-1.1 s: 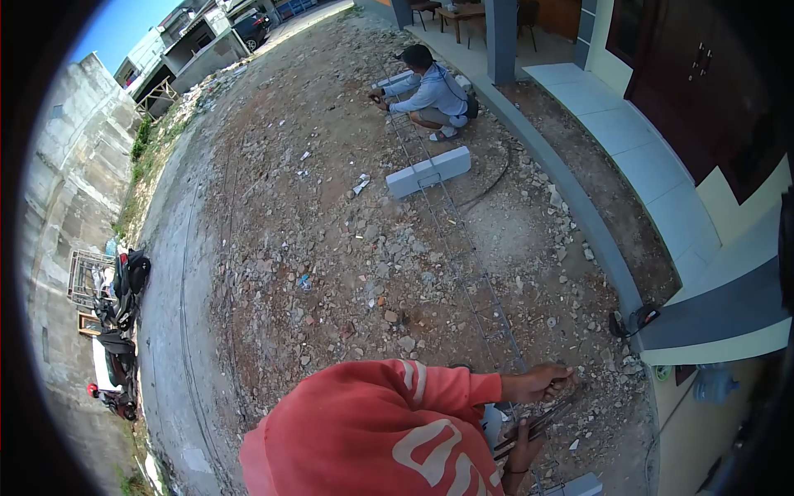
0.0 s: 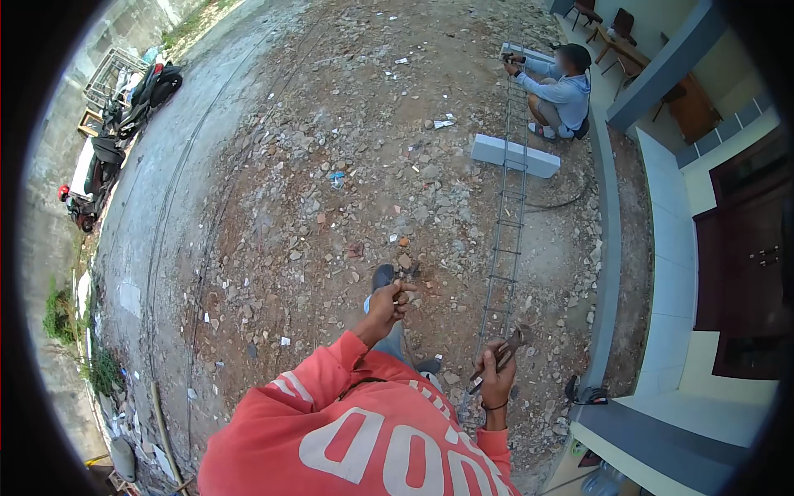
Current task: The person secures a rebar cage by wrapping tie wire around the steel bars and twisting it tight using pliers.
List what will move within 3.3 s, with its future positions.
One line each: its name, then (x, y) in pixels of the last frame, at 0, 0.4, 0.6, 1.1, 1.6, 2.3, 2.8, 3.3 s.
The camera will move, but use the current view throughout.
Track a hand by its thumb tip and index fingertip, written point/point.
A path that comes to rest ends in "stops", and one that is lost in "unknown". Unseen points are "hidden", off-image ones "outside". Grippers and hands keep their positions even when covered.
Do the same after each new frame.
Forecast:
metal pliers: (501, 355) (405, 180) (365, 92) (402, 17) (438, 30) (454, 15) outside (487, 13)
short piece of tie wire: (402, 298) (336, 161) (353, 85) (394, 11) (438, 26) (456, 14) hidden hidden
left hand: (398, 281)/(414, 289) (328, 152)/(345, 157) (349, 74)/(364, 81) (323, 89)/(323, 93) (342, 56)/(341, 62) outside outside outside
right hand: (489, 349)/(486, 349) (398, 179)/(402, 188) (358, 88)/(358, 96) (395, 15)/(395, 23) (433, 28)/(435, 33) (450, 12)/(450, 16) outside (487, 11)/(485, 13)

